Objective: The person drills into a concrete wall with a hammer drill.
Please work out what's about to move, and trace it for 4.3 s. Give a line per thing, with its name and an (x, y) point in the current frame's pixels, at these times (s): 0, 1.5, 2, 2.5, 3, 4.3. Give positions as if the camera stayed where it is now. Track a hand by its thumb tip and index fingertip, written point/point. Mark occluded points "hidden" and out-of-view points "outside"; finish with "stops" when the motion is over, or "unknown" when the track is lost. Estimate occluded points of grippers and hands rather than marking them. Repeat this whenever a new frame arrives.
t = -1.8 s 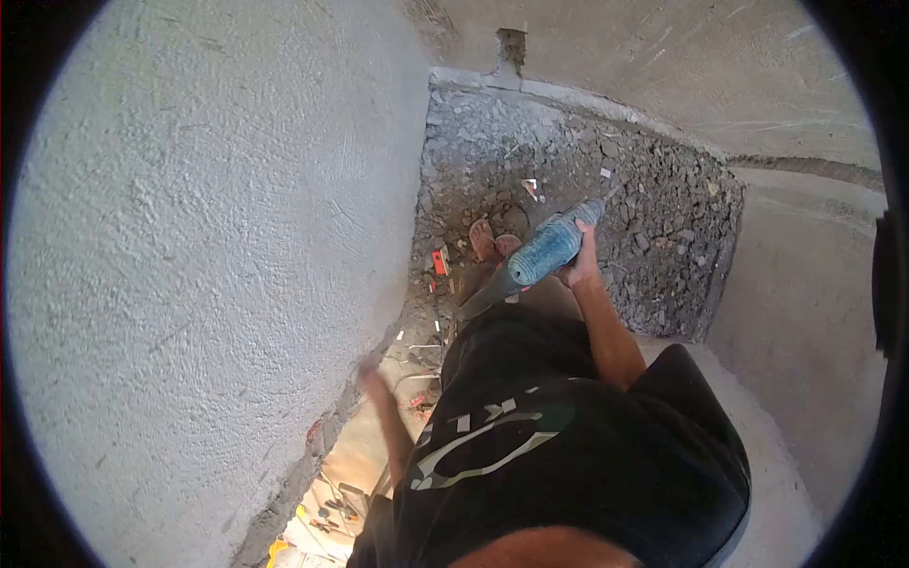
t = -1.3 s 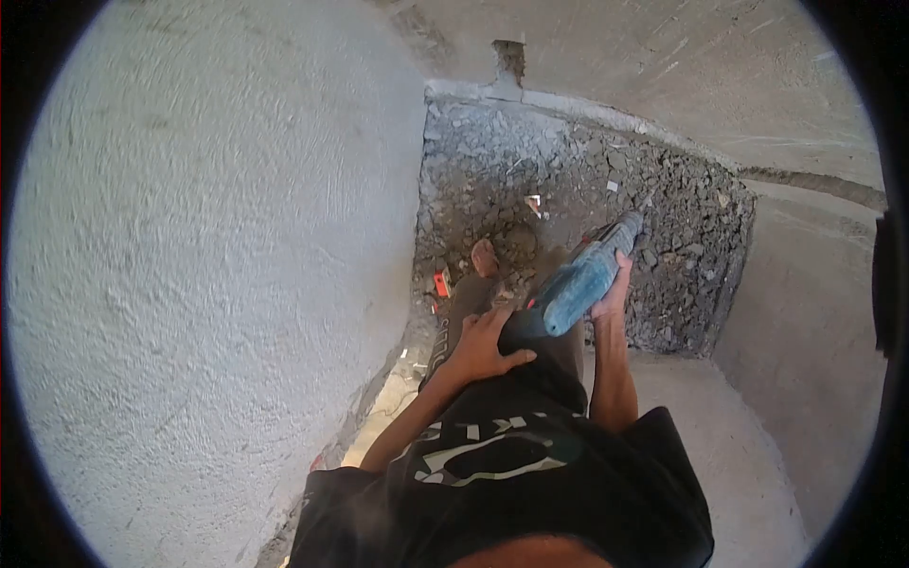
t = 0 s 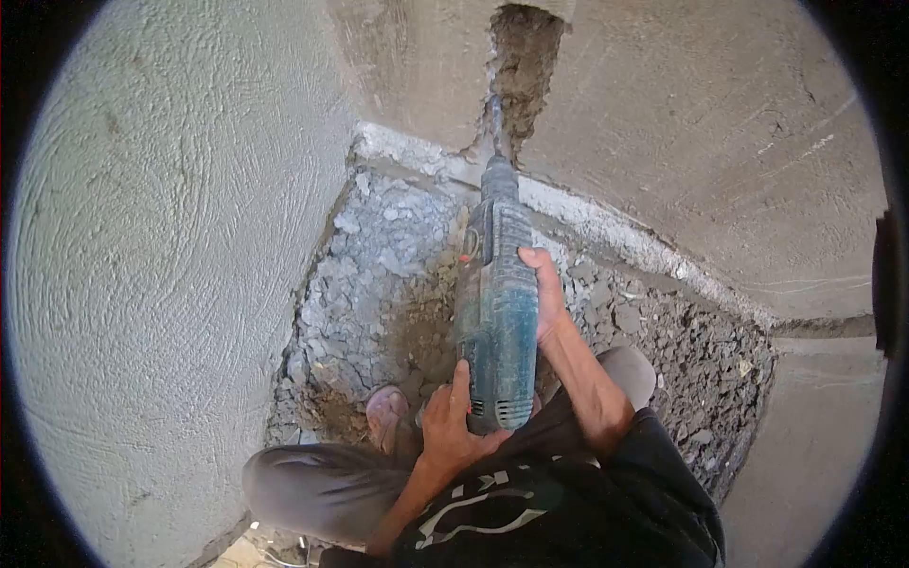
blue corded hammer drill: (497, 295) (451, 234) (437, 207) (467, 278) (479, 250) (432, 260)
left hand: (514, 420)/(462, 359) (445, 368)/(384, 293) (426, 316)/(380, 256) (474, 409)/(404, 340) (478, 369)/(426, 296) (425, 380)/(371, 310)
right hand: (525, 247)/(475, 247) (490, 175)/(445, 179) (487, 137)/(437, 148) (492, 219)/(449, 222) (519, 181)/(447, 190) (470, 197)/(419, 202)

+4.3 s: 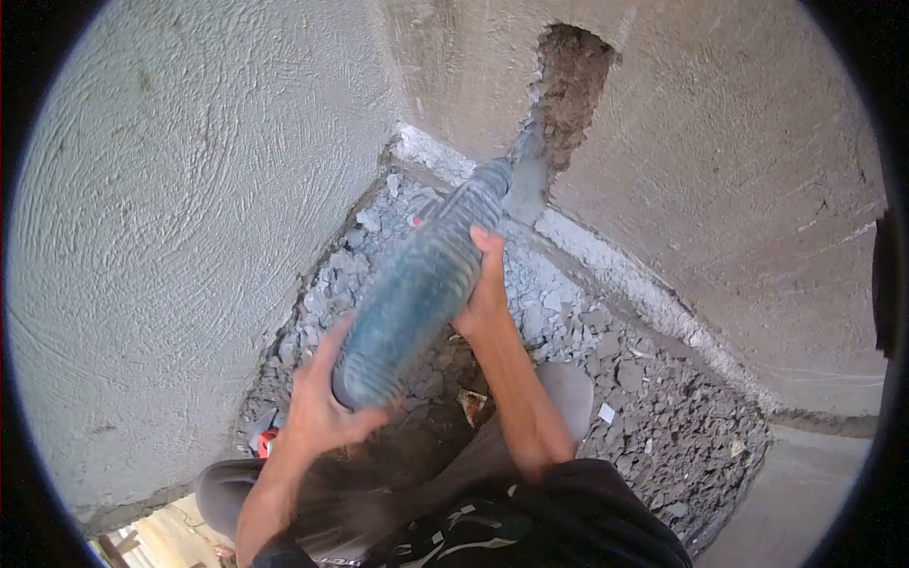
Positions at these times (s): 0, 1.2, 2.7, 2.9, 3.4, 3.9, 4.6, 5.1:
blue corded hammer drill: (423, 281) (469, 300) (450, 299) (448, 290) (389, 242) (339, 241) (483, 300) (477, 277)
left hand: (389, 401)/(351, 317) (440, 416)/(405, 327) (415, 444)/(360, 364) (417, 437)/(360, 352) (350, 395)/(321, 318) (307, 368)/(299, 293) (458, 438)/(404, 357) (445, 415)/(400, 327)
right hand: (477, 224)/(426, 218) (525, 234)/(488, 224) (507, 248)/(434, 224) (505, 227)/(442, 212) (439, 183)/(421, 176) (406, 161)/(391, 160) (533, 248)/(475, 225) (531, 231)/(465, 215)

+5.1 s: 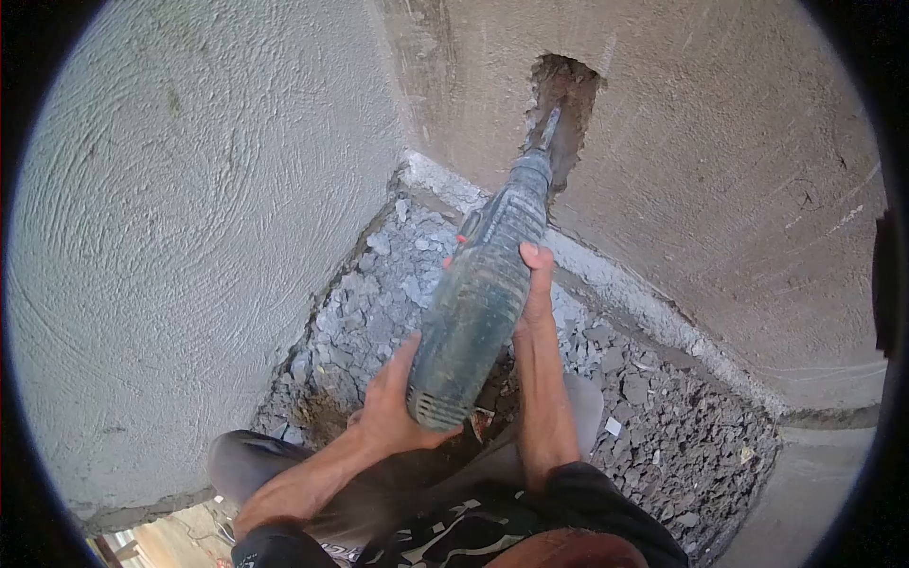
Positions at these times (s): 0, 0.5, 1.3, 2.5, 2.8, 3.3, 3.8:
blue corded hammer drill: (481, 288) (439, 295) (378, 235) (476, 315) (465, 316) (517, 305) (486, 323)
left hand: (454, 418)/(412, 334) (417, 430)/(367, 351) (326, 347)/(330, 297) (450, 457)/(395, 372) (439, 463)/(386, 380) (485, 454)/(444, 352) (460, 468)/(409, 382)
right hand: (528, 245)/(469, 233) (483, 245)/(433, 236) (420, 164)/(448, 197) (519, 260)/(453, 254) (508, 266)/(450, 261) (576, 250)/(504, 237) (552, 256)/(475, 236)

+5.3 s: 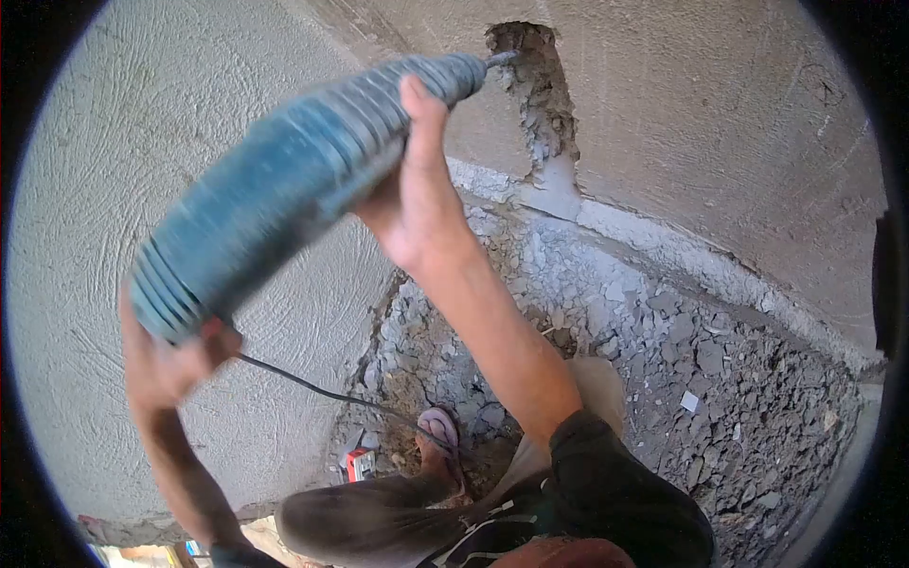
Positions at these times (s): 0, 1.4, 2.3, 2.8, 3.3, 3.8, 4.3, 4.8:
blue corded hammer drill: (298, 168) (343, 296) (222, 98) (319, 255) (331, 226) (370, 290) (390, 270) (409, 206)
left hand: (218, 337)/(186, 257) (333, 436)/(281, 346) (146, 143)/(159, 128) (296, 374)/(269, 297) (295, 316)/(275, 255) (326, 369)/(307, 299) (338, 377)/(304, 289) (316, 294)/(312, 206)
right hand: (427, 75)/(345, 101) (403, 179)/(363, 196) (357, 5)/(319, 28) (396, 150)/(354, 160) (372, 163)/(371, 158) (423, 235)/(395, 224) (474, 185)/(402, 193) (527, 143)/(452, 119)

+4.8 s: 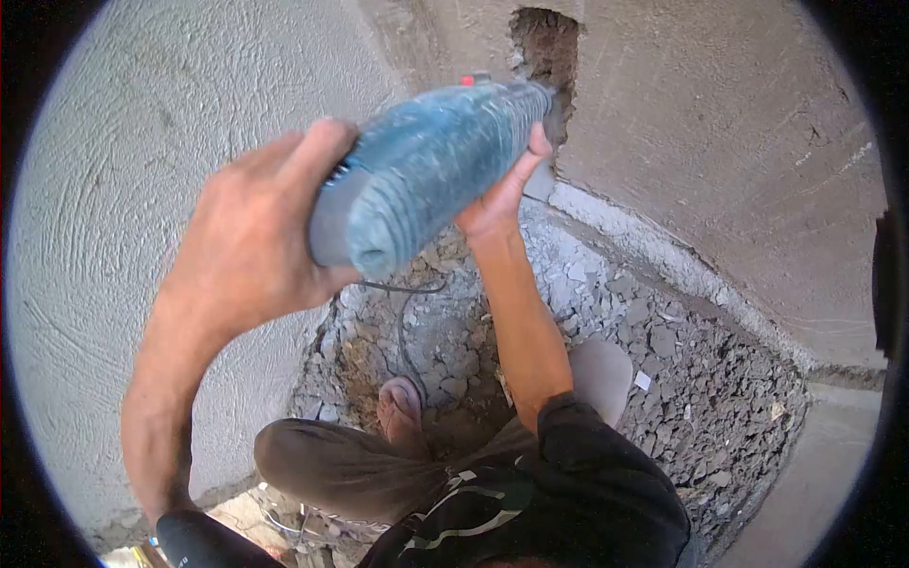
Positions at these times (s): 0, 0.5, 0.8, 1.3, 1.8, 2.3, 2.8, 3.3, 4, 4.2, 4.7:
blue corded hammer drill: (440, 162) (380, 172) (415, 195) (418, 140) (414, 229) (442, 164) (491, 251) (514, 271) (436, 238) (419, 242) (513, 307)
left hand: (333, 246)/(352, 143) (279, 268)/(283, 156) (326, 296)/(326, 182) (328, 216)/(335, 120) (356, 337)/(332, 251) (383, 249)/(369, 157) (486, 352)/(436, 302) (535, 363)/(493, 333) (427, 311)/(404, 283) (412, 317)/(393, 282) (528, 397)/(490, 359)
right hand: (555, 122)/(475, 86) (501, 132)/(417, 115) (530, 141)/(445, 117) (547, 106)/(466, 82) (501, 157)/(427, 157) (538, 125)/(457, 121) (531, 183)/(485, 192) (518, 226)/(507, 229) (460, 183)/(465, 203) (447, 183)/(454, 199) (521, 263)/(519, 258)

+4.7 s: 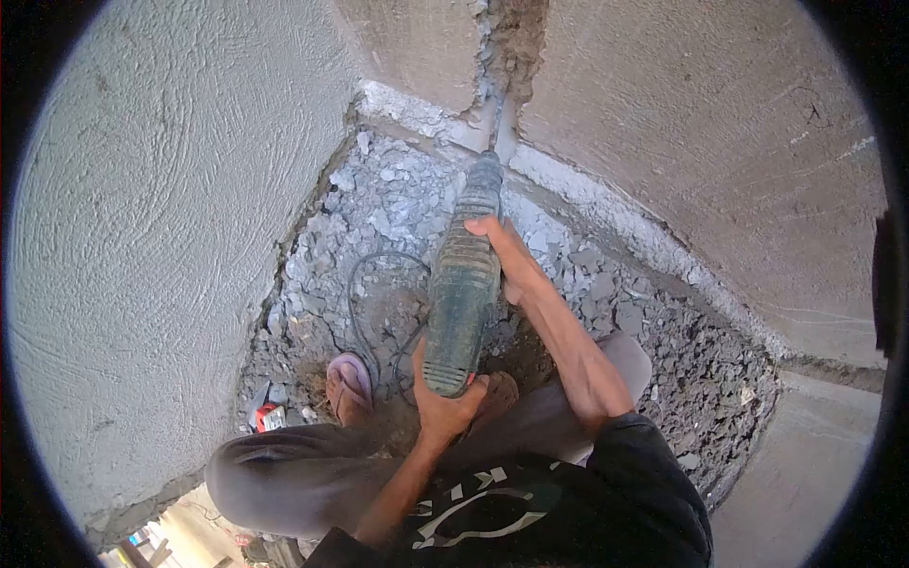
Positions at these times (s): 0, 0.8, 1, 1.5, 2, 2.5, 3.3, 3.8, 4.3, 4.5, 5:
blue corded hammer drill: (464, 277) (461, 270) (473, 257) (424, 243) (376, 206) (414, 242) (408, 228) (362, 190) (414, 255) (382, 260) (411, 250)
left hand: (482, 378)/(438, 335) (488, 369)/(449, 333) (505, 351)/(467, 325) (437, 325)/(422, 306) (353, 266)/(355, 257) (421, 344)/(410, 312) (410, 323)/(391, 299) (342, 258)/(339, 246) (397, 354)/(381, 313) (365, 365)/(348, 317) (400, 336)/(381, 297)
right hand: (473, 226)/(472, 222) (463, 221)/(495, 220) (471, 208)/(501, 206) (428, 188)/(484, 197) (390, 146)/(448, 174) (416, 188)/(468, 196) (411, 178)/(468, 185) (381, 132)/(444, 158) (429, 206)/(474, 217) (411, 201)/(437, 213) (426, 190)/(456, 208)

